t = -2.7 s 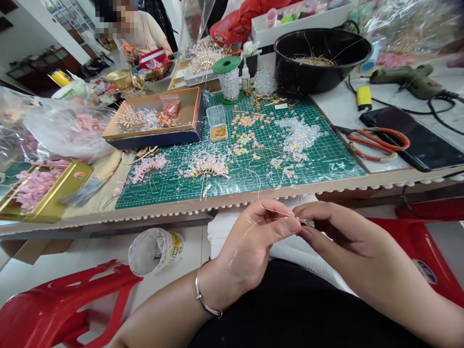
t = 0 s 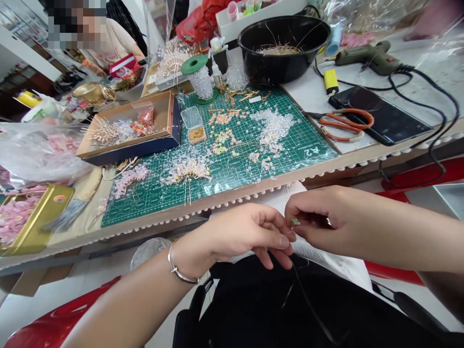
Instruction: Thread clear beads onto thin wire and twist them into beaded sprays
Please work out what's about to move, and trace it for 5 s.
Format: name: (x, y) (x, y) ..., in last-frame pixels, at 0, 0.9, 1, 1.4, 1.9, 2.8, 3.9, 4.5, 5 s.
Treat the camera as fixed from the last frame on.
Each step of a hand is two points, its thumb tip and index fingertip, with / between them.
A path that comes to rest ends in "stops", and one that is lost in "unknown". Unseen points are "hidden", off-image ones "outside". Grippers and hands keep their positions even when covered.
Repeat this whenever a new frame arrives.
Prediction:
beaded hair ornament with gold wire: (296, 223) (291, 193) (292, 195) (291, 211) (297, 224) (293, 202) (301, 253) (293, 221) (300, 230)
left hand: (304, 248)/(294, 243) (284, 200)/(287, 204) (284, 204)/(286, 206) (292, 215)/(290, 216) (293, 221)/(287, 236) (286, 197)/(283, 213) (294, 259)/(287, 262) (288, 231)/(284, 238) (289, 236)/(290, 239)
right hand: (298, 227)/(301, 237) (281, 209)/(289, 217) (286, 208)/(291, 217) (291, 207)/(296, 210) (291, 222)/(293, 229) (300, 217)/(287, 209) (300, 239)/(298, 250) (324, 229)/(286, 232) (300, 223)/(291, 237)

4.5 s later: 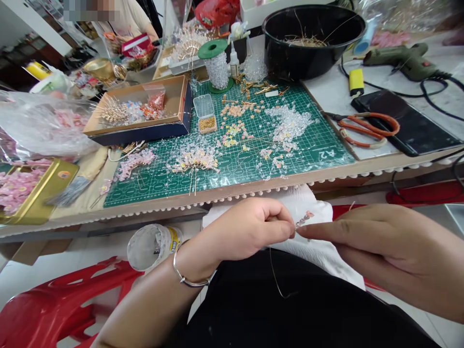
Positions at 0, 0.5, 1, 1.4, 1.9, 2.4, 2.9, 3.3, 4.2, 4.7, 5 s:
beaded hair ornament with gold wire: (304, 222) (312, 232) (296, 227) (271, 241) (206, 234) (197, 227) (188, 221) (182, 216) (181, 235) (180, 246) hidden
clear bead sprig: hidden hidden hidden hidden hidden hidden hidden (154, 129) (137, 123) (123, 118) (185, 196)
left hand: (299, 231)/(292, 238) (302, 237)/(303, 240) (285, 236)/(281, 247) (251, 238)/(266, 223) (188, 238)/(210, 249) (170, 232)/(177, 238) (162, 219)/(181, 227) (170, 221)/(187, 228) (180, 235)/(196, 238) (179, 220)/(192, 249) (191, 230)/(193, 229)
right hand: (337, 234)/(296, 232) (310, 225)/(300, 238) (340, 211)/(314, 198) (272, 227)/(271, 235) (202, 146)/(206, 148) (172, 159)/(169, 156) (169, 153)/(170, 149) (159, 127)/(164, 126) (164, 153)/(165, 149) (125, 99)/(135, 111) (181, 204)/(204, 213)

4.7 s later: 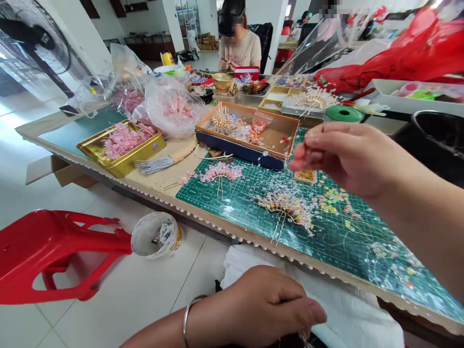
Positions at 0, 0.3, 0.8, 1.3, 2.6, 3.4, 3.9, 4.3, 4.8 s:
beaded hair ornament with gold wire: (306, 340) hidden hidden hidden hidden outside outside (361, 347) outside
clear bead sprig: (279, 150) (354, 289) outside outside outside outside outside outside hidden
left hand: (339, 318)/(303, 344) outside outside outside outside outside outside (354, 347)/outside outside
right hand: (300, 139)/(300, 152) (371, 312)/(384, 336) outside outside outside outside outside outside unknown

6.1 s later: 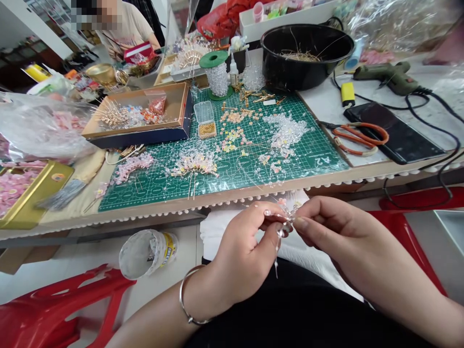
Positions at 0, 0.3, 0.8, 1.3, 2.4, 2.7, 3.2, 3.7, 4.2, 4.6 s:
beaded hair ornament with gold wire: (290, 211) (294, 214) (303, 225) (309, 219) (304, 253) (309, 287) (332, 284) (330, 216) (373, 156) (323, 195)
clear bead sprig: (279, 232) (283, 240) (271, 219) (293, 228) (292, 260) (297, 292) (301, 326) (306, 217) (349, 148) (296, 197)
left hand: (282, 227)/(290, 225) (278, 231)/(292, 228) (295, 225)/(290, 234) (287, 222)/(293, 230) (288, 241)/(281, 254) (286, 252)/(297, 266) (301, 282)/(296, 282) (310, 260)/(311, 275) (295, 258)/(296, 273) (319, 232)/(319, 216)
right hand: (293, 216)/(296, 232) (288, 222)/(291, 229) (291, 231)/(293, 245) (301, 222)/(309, 242) (297, 259)/(314, 276) (312, 292)/(320, 308) (330, 284)/(334, 295) (323, 219)/(327, 225) (365, 164)/(363, 177) (320, 201)/(324, 209)

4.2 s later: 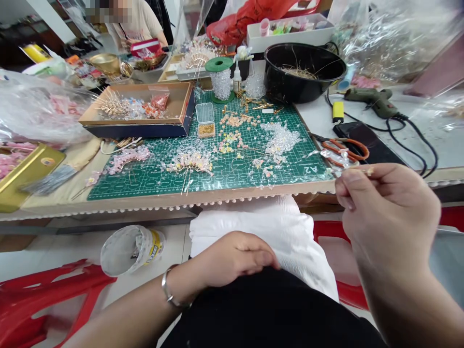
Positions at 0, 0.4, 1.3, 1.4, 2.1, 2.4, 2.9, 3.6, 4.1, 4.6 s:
beaded hair ornament with gold wire: (349, 166) (305, 198) (301, 226) (300, 230) (305, 245) (306, 248) (308, 208) (292, 203) (288, 248) (293, 251)
clear bead sprig: (331, 158) (282, 198) hidden hidden (263, 251) (265, 256) (273, 196) (271, 193) hidden hidden
left hand: (277, 255)/(277, 270) (299, 230)/(301, 216) (274, 219)/(277, 231) (276, 215)/(271, 224) (309, 239)/(282, 225) (305, 250)/(289, 247) (317, 251)/(300, 250) (258, 251)/(273, 249) (266, 221)/(279, 221) (275, 241)/(281, 238)
right hand: (343, 173)/(341, 185) (302, 203)/(306, 211) (289, 231)/(295, 237) (292, 233)/(294, 234) (298, 249)/(302, 257) (302, 251)/(308, 261) (300, 215)/(308, 218) (291, 205)/(295, 216) (281, 247)/(289, 263) unknown

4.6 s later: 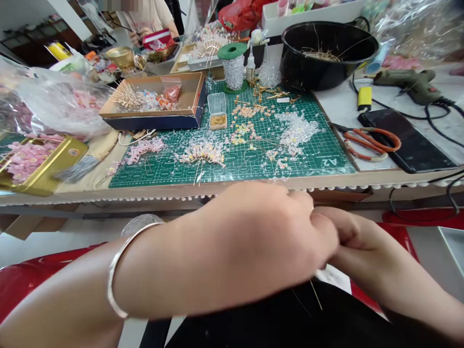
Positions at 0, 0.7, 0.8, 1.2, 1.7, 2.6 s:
beaded hair ornament with gold wire: (310, 243) (317, 249) (319, 229) (318, 213) (308, 212) hidden
clear bead sprig: hidden (277, 256) (296, 228) (294, 203) (294, 211) hidden
left hand: (291, 231)/(297, 229) (311, 257)/(309, 240) (321, 253)/(308, 242) (315, 251)/(323, 214) (321, 229)/(301, 222) (290, 234)/(282, 240)

